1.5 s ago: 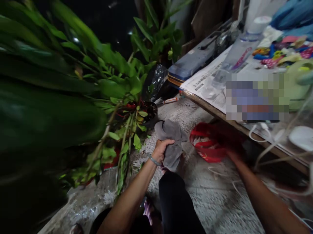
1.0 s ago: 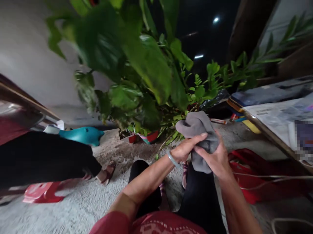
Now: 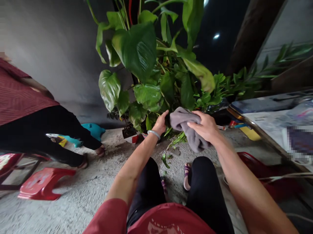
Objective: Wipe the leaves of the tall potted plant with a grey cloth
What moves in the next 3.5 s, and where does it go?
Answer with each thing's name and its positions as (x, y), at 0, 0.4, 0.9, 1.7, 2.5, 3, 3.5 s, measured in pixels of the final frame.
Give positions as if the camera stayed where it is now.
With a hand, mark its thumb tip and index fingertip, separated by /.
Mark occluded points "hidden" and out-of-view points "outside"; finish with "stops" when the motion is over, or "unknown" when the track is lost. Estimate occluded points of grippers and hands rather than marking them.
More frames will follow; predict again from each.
grey cloth: (188, 127) (187, 113) (193, 116) (183, 134) (176, 127) (189, 115) hidden
left hand: (169, 110)/(171, 111) (169, 109)/(172, 110) (163, 114)/(165, 114) (162, 116)/(166, 115) (161, 117)/(166, 116) (164, 111)/(168, 110) (165, 108)/(171, 109)
right hand: (191, 119)/(192, 110) (191, 111)/(194, 99) (197, 114)/(202, 101) (186, 125)/(187, 117) (180, 124)/(178, 114) (193, 111)/(193, 103) unknown

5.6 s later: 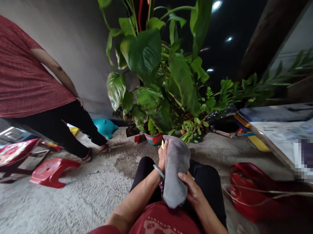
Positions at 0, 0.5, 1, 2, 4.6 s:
grey cloth: (176, 169) (176, 162) (185, 166) (180, 123) (94, 32)
right hand: (178, 172)/(175, 165) (176, 159)/(178, 155) (184, 162)/(187, 157) (172, 120)/(178, 112) (119, 70)/(103, 47)

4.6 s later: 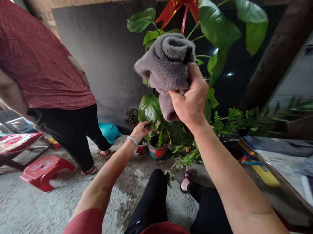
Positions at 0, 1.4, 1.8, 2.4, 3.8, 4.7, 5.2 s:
grey cloth: (167, 70) (183, 158) (273, 140) hidden (214, 161) (202, 176) (191, 149)
right hand: (171, 92)/(170, 79) (186, 160)/(186, 152) (262, 139)/(279, 134) unknown

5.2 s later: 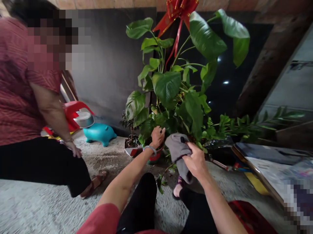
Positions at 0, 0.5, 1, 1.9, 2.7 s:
grey cloth: (180, 153) (175, 163) (170, 172) (191, 131) (158, 150)
left hand: (164, 129)/(164, 133) (156, 124)/(153, 130) (158, 128)/(154, 131) (135, 121)/(134, 123) (153, 131)/(150, 133)

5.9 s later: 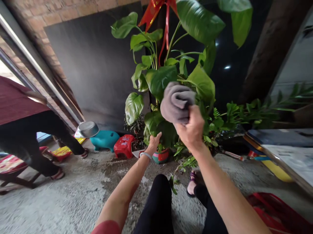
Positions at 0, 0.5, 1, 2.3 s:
grey cloth: (177, 104) (176, 164) (311, 74) (183, 169)
left hand: (163, 131)/(160, 133) (163, 132)/(160, 136) (164, 134)/(160, 140) (160, 141)/(159, 144)
right hand: (178, 126)/(177, 114) (186, 160)/(189, 155) (258, 106)/(286, 90) (188, 166)/(191, 158)

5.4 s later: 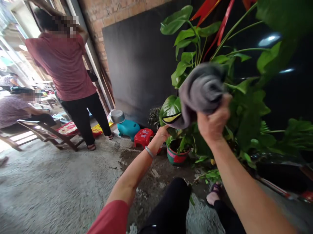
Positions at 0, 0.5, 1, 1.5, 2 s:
grey cloth: (202, 93) (198, 175) (234, 159) (235, 163) (240, 152)
right hand: (199, 108)/(211, 93) (205, 174)/(208, 164) (248, 161)/(250, 153) (255, 155)/(260, 146) (249, 151)/(254, 145)

